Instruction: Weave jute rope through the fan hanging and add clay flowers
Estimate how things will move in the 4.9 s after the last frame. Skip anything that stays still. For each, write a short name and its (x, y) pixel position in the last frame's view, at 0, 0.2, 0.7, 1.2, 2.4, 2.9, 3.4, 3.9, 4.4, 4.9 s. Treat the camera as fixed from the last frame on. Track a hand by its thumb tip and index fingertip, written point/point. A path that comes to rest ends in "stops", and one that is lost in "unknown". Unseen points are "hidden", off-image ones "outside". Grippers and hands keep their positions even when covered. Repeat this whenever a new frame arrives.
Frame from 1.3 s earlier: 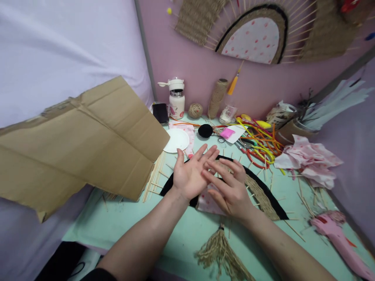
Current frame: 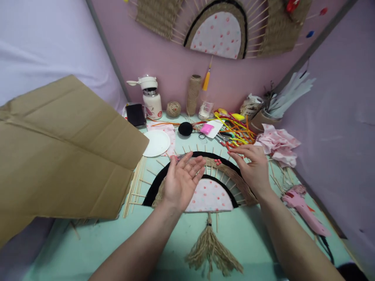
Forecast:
small pink-red clay petal: (228, 146) (218, 160) (214, 163) (215, 164) (220, 163) (221, 162) (221, 162) (221, 162) hidden hidden
left hand: (175, 155)/(193, 153) (178, 156)/(194, 154) (179, 157)/(193, 155) (200, 167)/(204, 166) (216, 172)/(217, 163) (219, 172)/(218, 163) (221, 173)/(219, 162) (221, 173)/(220, 162) (219, 173)/(217, 162) (219, 174)/(217, 163)
right hand: (229, 153)/(227, 153) (220, 157)/(218, 158) (215, 162)/(215, 163) (219, 164)/(215, 163) (227, 163)/(219, 160) (227, 164)/(219, 150) (233, 162)/(224, 151) (231, 164)/(222, 159) (236, 175)/(219, 164) (236, 171)/(223, 161)

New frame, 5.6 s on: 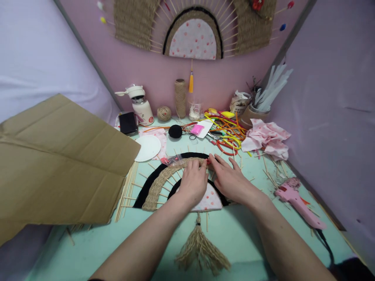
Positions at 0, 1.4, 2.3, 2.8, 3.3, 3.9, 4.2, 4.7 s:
yellow clay in clear plastic bag: (213, 112) (213, 112) (213, 112) (213, 112) (213, 112) (213, 112) (213, 112) (219, 103)
left hand: (207, 173)/(206, 160) (206, 173)/(205, 160) (206, 172)/(204, 159) (206, 172)/(204, 158) (204, 172)/(203, 157) (210, 154)/(208, 148) (211, 118)/(209, 119) (219, 107)/(215, 104)
right hand: (220, 176)/(209, 157) (218, 178)/(208, 160) (216, 180)/(205, 162) (222, 172)/(213, 155) (218, 176)/(208, 158) (219, 160)/(214, 153) (217, 161)/(211, 158) (205, 166)/(203, 161)

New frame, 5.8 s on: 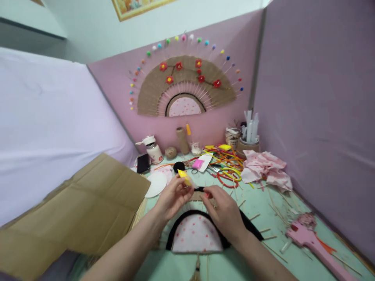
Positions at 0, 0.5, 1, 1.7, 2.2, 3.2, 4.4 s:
yellow clay in clear plastic bag: (185, 177) (173, 217) (178, 223) (180, 222) (181, 225) (181, 216) (181, 225)
left hand: (186, 178)/(185, 174) (178, 218)/(175, 215) (182, 229)/(179, 212) (184, 228)/(183, 211) (184, 228)/(185, 213) (185, 231)/(182, 240) (184, 230)/(186, 214)
right hand: (204, 196)/(201, 193) (188, 218)/(183, 203) (187, 221)/(187, 211) (187, 218)/(188, 208) (187, 222)/(189, 211) (182, 224)/(188, 214) (188, 223)/(187, 215)

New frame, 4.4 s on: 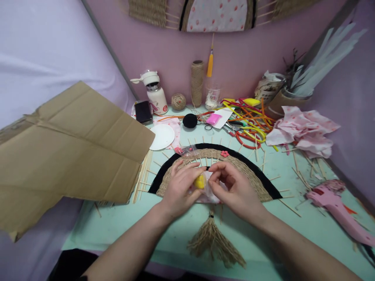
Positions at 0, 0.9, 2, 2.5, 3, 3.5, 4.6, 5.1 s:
small yellow clay ball: hidden hidden (210, 181) (210, 168) (193, 175) hidden (190, 177) (188, 173)
left hand: (201, 185)/(207, 171) (203, 185)/(204, 177) (204, 186)/(206, 180) (209, 192)/(205, 172) (197, 177)/(201, 174) (188, 169)/(189, 180) (196, 180)/(193, 172) (194, 175)/(192, 162)
right hand: (211, 180)/(210, 172) (207, 178)/(204, 176) (212, 182)/(211, 182) (212, 170)/(211, 168) (207, 184)/(198, 176) stops

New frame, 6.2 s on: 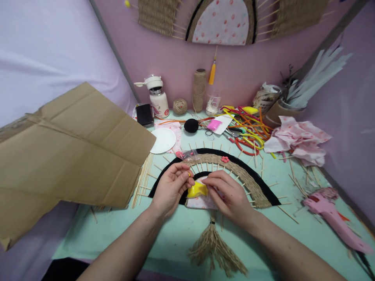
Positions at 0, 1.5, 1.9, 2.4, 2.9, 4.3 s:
small yellow clay ball: hidden (189, 178) (194, 182) (197, 183) (198, 184) (225, 159)
left hand: (191, 171)/(188, 168) (191, 172)/(187, 164) (196, 176)/(192, 169) (199, 180)/(194, 171) (199, 181)/(195, 171) (198, 196)/(202, 182)
right hand: (211, 187)/(202, 184) (210, 188)/(201, 183) (210, 189)/(202, 183) (209, 189)/(202, 183) (211, 188)/(203, 182) (227, 157)/(225, 158)

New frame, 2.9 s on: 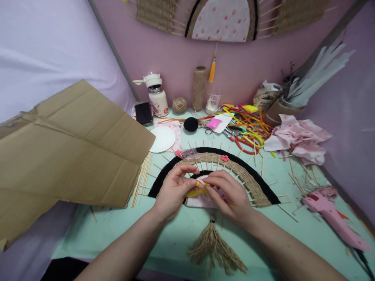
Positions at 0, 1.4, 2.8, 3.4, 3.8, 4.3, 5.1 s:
yellow clay in clear plastic bag: (197, 191) (198, 186) (199, 186) (202, 185) (204, 185) (208, 186) (201, 189)
small yellow clay ball: (198, 183) (225, 157) stops
left hand: (199, 181)/(194, 170) (198, 195)/(202, 181) (198, 194)/(203, 182) (198, 192)/(203, 181) (196, 190)/(200, 181) (198, 189)/(201, 181) (205, 191)/(201, 172)
right hand: (210, 187)/(203, 181) (227, 156)/(224, 157) (236, 158)/(229, 152) (232, 164)/(224, 157) (234, 162)/(228, 153) (229, 164)/(224, 156) (237, 158)/(230, 148)

